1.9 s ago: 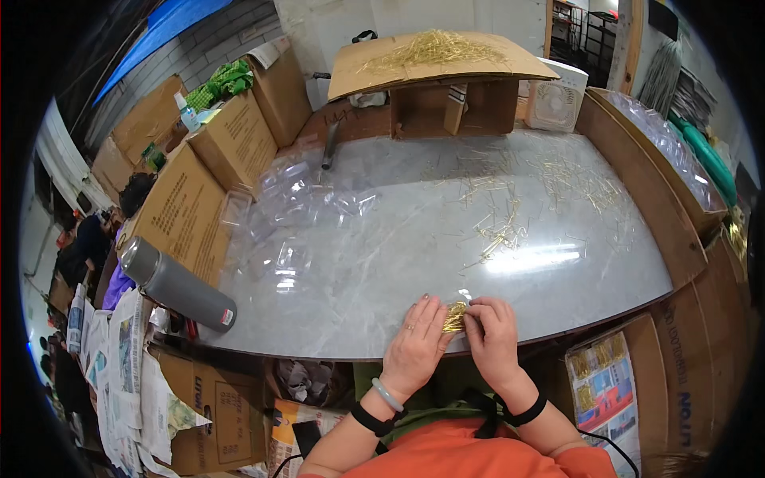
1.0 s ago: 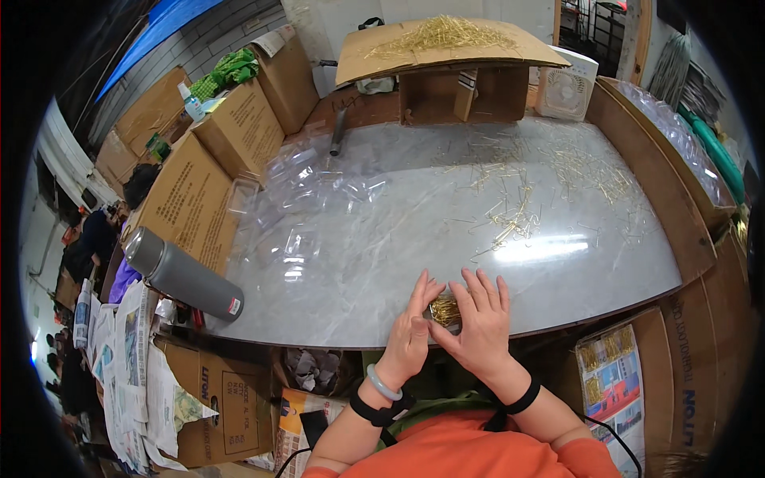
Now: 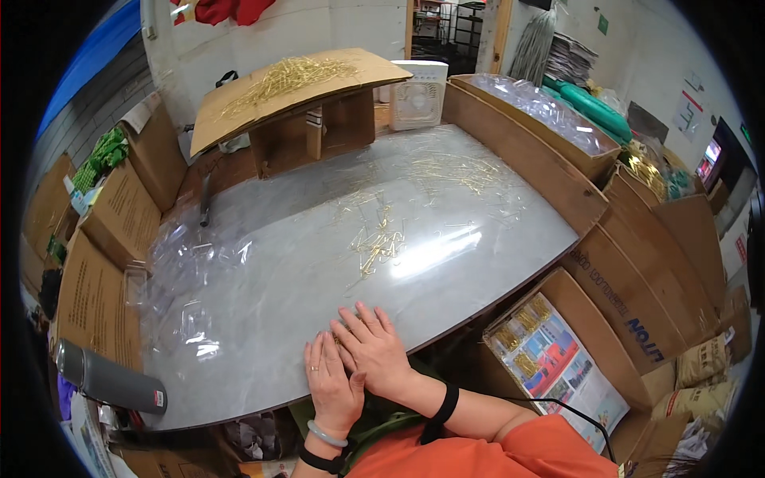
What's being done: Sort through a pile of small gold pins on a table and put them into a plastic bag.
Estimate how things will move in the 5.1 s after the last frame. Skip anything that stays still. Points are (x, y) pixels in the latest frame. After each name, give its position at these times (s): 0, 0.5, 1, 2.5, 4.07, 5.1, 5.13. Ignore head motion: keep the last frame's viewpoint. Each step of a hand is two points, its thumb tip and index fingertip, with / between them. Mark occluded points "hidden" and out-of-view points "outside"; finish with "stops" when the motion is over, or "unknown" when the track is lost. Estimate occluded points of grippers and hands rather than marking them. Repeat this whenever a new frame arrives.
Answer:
small aligned bundle of gold pins: (430, 302) (507, 260) (554, 231) (547, 227) stops
loose pile of gold pins: (379, 245) (379, 245) (379, 245) (347, 304) (346, 319) (351, 330) (350, 330)
left hand: (364, 370)/(326, 334) (330, 370)/(301, 339) (340, 367)/(309, 340) (358, 359)/(328, 327) (358, 349)/(327, 318) (359, 355)/(315, 316) (360, 355)/(311, 316)
right hand: (339, 349)/(336, 323) (496, 253)/(502, 240) (511, 208)/(524, 196) (364, 338)/(352, 292) (308, 298)/(307, 287) (382, 340)/(351, 304) (386, 339)/(358, 299)

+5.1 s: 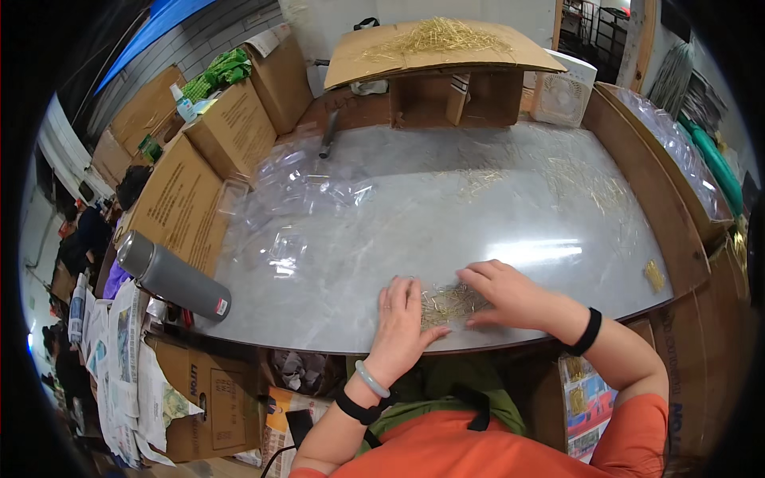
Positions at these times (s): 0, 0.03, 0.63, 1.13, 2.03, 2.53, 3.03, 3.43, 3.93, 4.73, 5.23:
loose pile of gold pins: (447, 305) (446, 305) (458, 311) (453, 311) (444, 313) (447, 313) (459, 312) (465, 304) (459, 306) (455, 317) (464, 304)
left hand: (442, 331)/(416, 278) (444, 331)/(412, 278) (454, 335)/(455, 290) (447, 331)/(446, 290) (442, 327)/(438, 290) (432, 333)/(436, 283) (459, 332)/(445, 293) (455, 337)/(453, 289) (446, 330)/(441, 288) (449, 343)/(459, 290) (459, 331)/(446, 288)
right hand: (471, 325)/(456, 279) (475, 325)/(465, 277) (466, 322)/(469, 285) (482, 321)/(475, 281) (447, 336)/(448, 295) (462, 332)/(453, 298) (479, 319)/(465, 288) (503, 317)/(491, 283) (477, 308)/(484, 276) (472, 319)/(464, 292) (479, 329)/(495, 277)

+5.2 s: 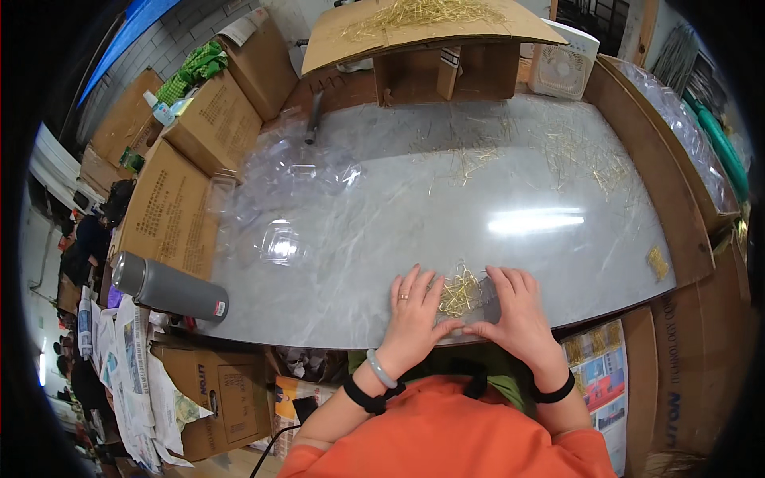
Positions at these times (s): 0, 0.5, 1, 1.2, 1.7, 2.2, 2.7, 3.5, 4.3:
loose pile of gold pins: (459, 294) (461, 310) (460, 307) (459, 312) (460, 305) (451, 311) (446, 310) (460, 307) (443, 306)
left hand: (455, 321)/(441, 277) (456, 338)/(457, 293) (460, 329)/(449, 294) (461, 335)/(453, 295) (463, 327)/(453, 291) (458, 329)/(443, 281) (426, 322)/(436, 286) (461, 331)/(460, 285) (383, 389)/(381, 380)
right hand: (475, 319)/(491, 268) (483, 327)/(473, 288) (479, 319)/(482, 282) (474, 319)/(470, 288) (483, 315)/(479, 301) (474, 318)/(469, 286) (459, 324)/(460, 281) (482, 311)/(475, 282) (463, 312)/(468, 275)

